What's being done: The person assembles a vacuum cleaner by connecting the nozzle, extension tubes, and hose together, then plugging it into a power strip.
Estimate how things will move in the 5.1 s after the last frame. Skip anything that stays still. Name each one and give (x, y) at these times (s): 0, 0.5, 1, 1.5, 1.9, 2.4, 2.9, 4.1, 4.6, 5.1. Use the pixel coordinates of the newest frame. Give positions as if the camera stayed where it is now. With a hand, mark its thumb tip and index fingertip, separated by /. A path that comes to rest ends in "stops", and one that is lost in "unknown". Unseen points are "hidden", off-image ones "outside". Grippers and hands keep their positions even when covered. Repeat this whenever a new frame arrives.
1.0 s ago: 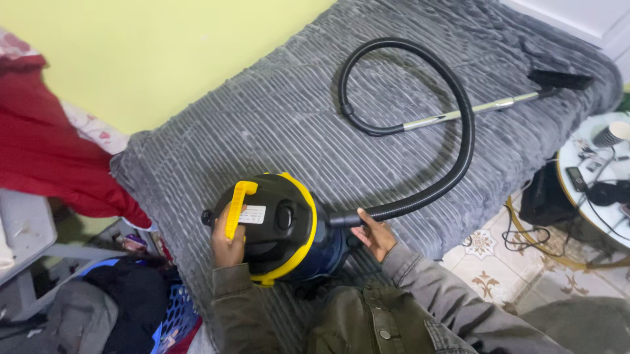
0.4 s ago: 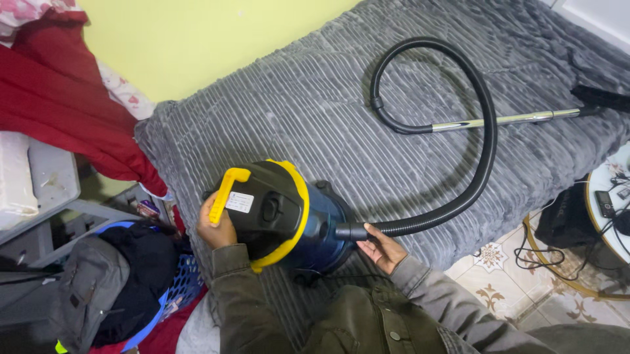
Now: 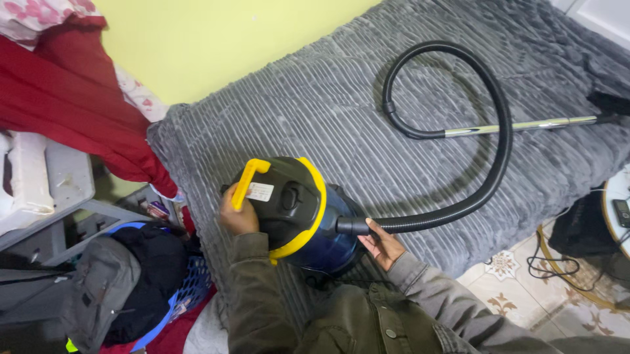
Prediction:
blue and black vacuum canister with yellow handle: (293, 214) (290, 204) (295, 200) (295, 201) (303, 199) (304, 196) (310, 187) (302, 193) stops
black flexible vacuum hose: (496, 90) (501, 90) (504, 87) (486, 87) (479, 69) (460, 60) (470, 60) (458, 88) (507, 61) (481, 61)
left hand: (240, 195)/(239, 184) (241, 182)/(240, 171) (246, 176)/(244, 166) (244, 175)/(242, 168) (263, 169)/(256, 161) (287, 176)/(284, 167) (290, 172)/(285, 173) (262, 160)/(251, 152) stops
right hand: (369, 223)/(369, 224) (364, 210)/(365, 208) (364, 203)/(365, 201) (380, 201)/(377, 206) (353, 180)/(345, 180) (326, 175)/(322, 177) (319, 221)/(305, 225) (381, 215)/(377, 207) (381, 208)/(372, 192) (375, 189)/(364, 179)

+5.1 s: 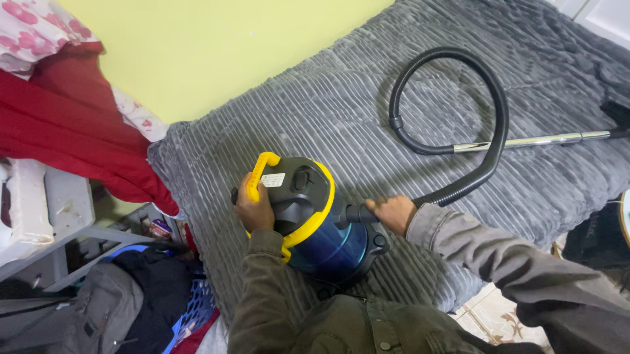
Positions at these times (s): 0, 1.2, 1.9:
blue and black vacuum canister with yellow handle: (306, 216) (316, 222) (319, 244)
black flexible vacuum hose: (493, 85) (512, 96) (497, 107)
left hand: (260, 183)/(249, 175) (281, 190)/(269, 184) (304, 228)/(294, 214)
right hand: (383, 213)/(370, 203) (386, 237)/(379, 228) (388, 275)/(387, 266)

